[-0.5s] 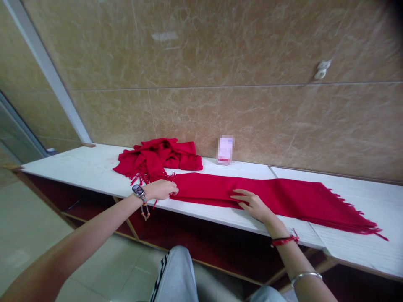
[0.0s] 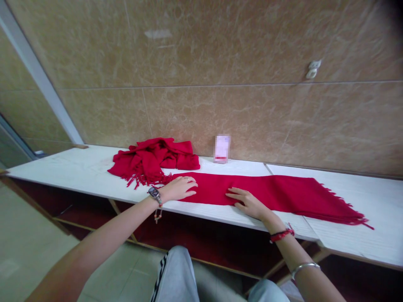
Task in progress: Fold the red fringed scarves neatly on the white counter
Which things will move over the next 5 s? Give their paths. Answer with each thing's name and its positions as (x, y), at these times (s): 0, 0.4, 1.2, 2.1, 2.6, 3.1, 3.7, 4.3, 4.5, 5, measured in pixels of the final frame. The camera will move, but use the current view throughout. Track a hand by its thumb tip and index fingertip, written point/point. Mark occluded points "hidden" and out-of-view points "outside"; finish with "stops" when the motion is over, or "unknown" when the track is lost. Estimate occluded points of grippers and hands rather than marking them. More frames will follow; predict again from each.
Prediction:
red fringed scarf: (255, 191) (243, 190) (242, 190) (241, 190) (242, 190) (245, 187) stops
left hand: (195, 192)/(197, 188) (200, 195)/(203, 184) (244, 193)/(246, 186) (238, 196)/(238, 185) (237, 202)/(236, 203) (232, 201)/(239, 204) (231, 199)/(238, 202) (236, 200)/(238, 199) (234, 203)/(235, 203) (230, 199)/(233, 202)
right hand: (234, 203)/(225, 195) (242, 210)/(234, 197) (270, 191)/(266, 181) (250, 191)/(248, 184) (253, 191)/(249, 186) (252, 206)/(246, 202) (255, 204)/(246, 198) (256, 198)/(253, 200) (256, 203)/(252, 204) (258, 206)/(252, 207)

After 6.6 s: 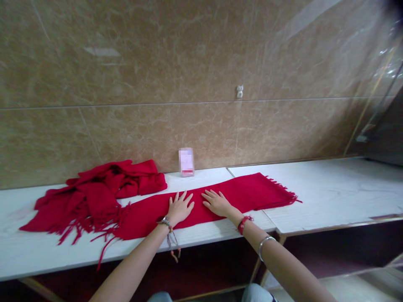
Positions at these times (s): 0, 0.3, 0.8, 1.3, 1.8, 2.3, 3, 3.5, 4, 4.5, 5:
left hand: (194, 202)/(193, 194) (193, 204)/(189, 194) (189, 201)/(184, 193) unknown
right hand: (203, 202)/(201, 194) (202, 202)/(200, 193) (209, 197)/(205, 190) (245, 182)/(242, 178) (197, 209)/(194, 197) (246, 198)/(239, 192) (190, 205)/(187, 196) (200, 200)/(196, 194) stops

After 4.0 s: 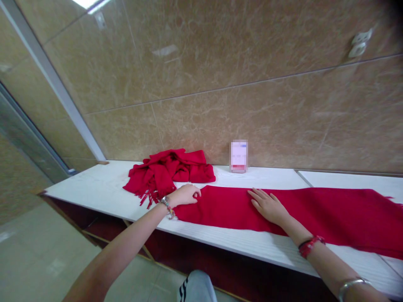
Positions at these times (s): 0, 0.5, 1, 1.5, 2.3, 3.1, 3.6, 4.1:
left hand: (196, 201)/(199, 200) (188, 203)/(194, 199) (186, 185)/(188, 186) (191, 180)/(189, 182) (175, 201)/(180, 199) (164, 195)/(168, 195) (172, 193)/(176, 192) (198, 211)/(201, 199)

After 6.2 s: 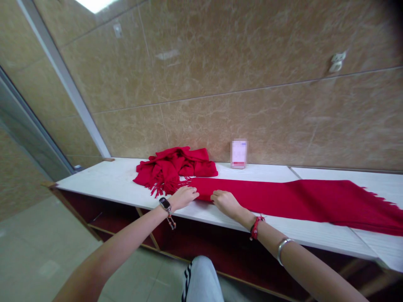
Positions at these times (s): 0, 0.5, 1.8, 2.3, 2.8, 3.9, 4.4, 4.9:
left hand: (192, 196)/(195, 198) (191, 200)/(198, 202) (196, 198)/(202, 190) (212, 185)/(211, 179) (211, 186)/(210, 178) (225, 185)/(228, 179) (254, 183)/(255, 179) (249, 180)/(249, 181)
right hand: (214, 201)/(213, 202) (211, 205)/(210, 206) (261, 204)/(253, 198) (224, 191)/(224, 182) (315, 192)/(308, 186) (282, 211)/(273, 200) (262, 207)/(261, 209) (261, 206)/(260, 210)

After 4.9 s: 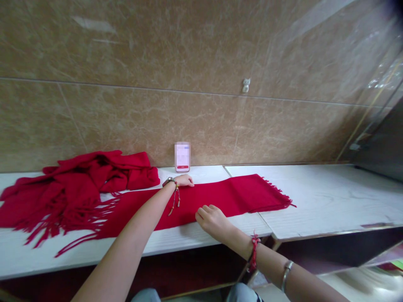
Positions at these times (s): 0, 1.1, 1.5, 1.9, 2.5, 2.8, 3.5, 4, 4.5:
red fringed scarf: (198, 200) (222, 191) (244, 195) (241, 196) (242, 196) (243, 197) (240, 197) (238, 198) (236, 198)
left hand: (192, 186)/(192, 187) (230, 158)/(229, 160) (255, 169)/(255, 171) (257, 172)/(254, 170) (255, 173)/(255, 172) (265, 174)/(268, 170) (263, 187)/(268, 181) (256, 188)/(263, 184) (251, 182)/(255, 176)
right hand: (200, 217)/(199, 221) (257, 182)/(248, 178) (288, 193)/(282, 194) (286, 198)/(276, 195) (289, 197)/(276, 192) (287, 197)/(273, 189) (284, 198)/(272, 195) (275, 196)/(265, 191) (265, 195)/(265, 190)

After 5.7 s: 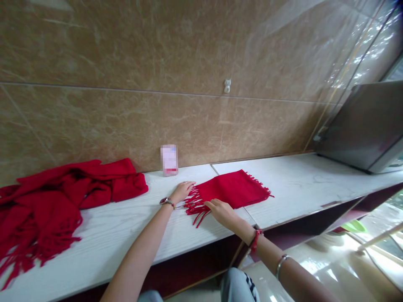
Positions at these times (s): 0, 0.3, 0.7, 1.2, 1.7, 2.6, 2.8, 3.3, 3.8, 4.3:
red fringed scarf: (227, 192) (226, 190) (227, 188) (238, 186) (237, 187) (167, 197) (163, 199) stops
left hand: (192, 186)/(197, 184) (195, 184)/(197, 182) (201, 181)/(198, 183) (229, 159)/(229, 163) (227, 183)/(217, 173) unknown
right hand: (210, 208)/(205, 207) (211, 212)/(211, 214) (216, 205)/(212, 205) (257, 185)/(251, 178) (237, 185)/(232, 178) (178, 199)/(179, 189) (171, 198)/(169, 186) (174, 190)/(170, 190) (158, 198)/(150, 196) (185, 190)/(180, 193)

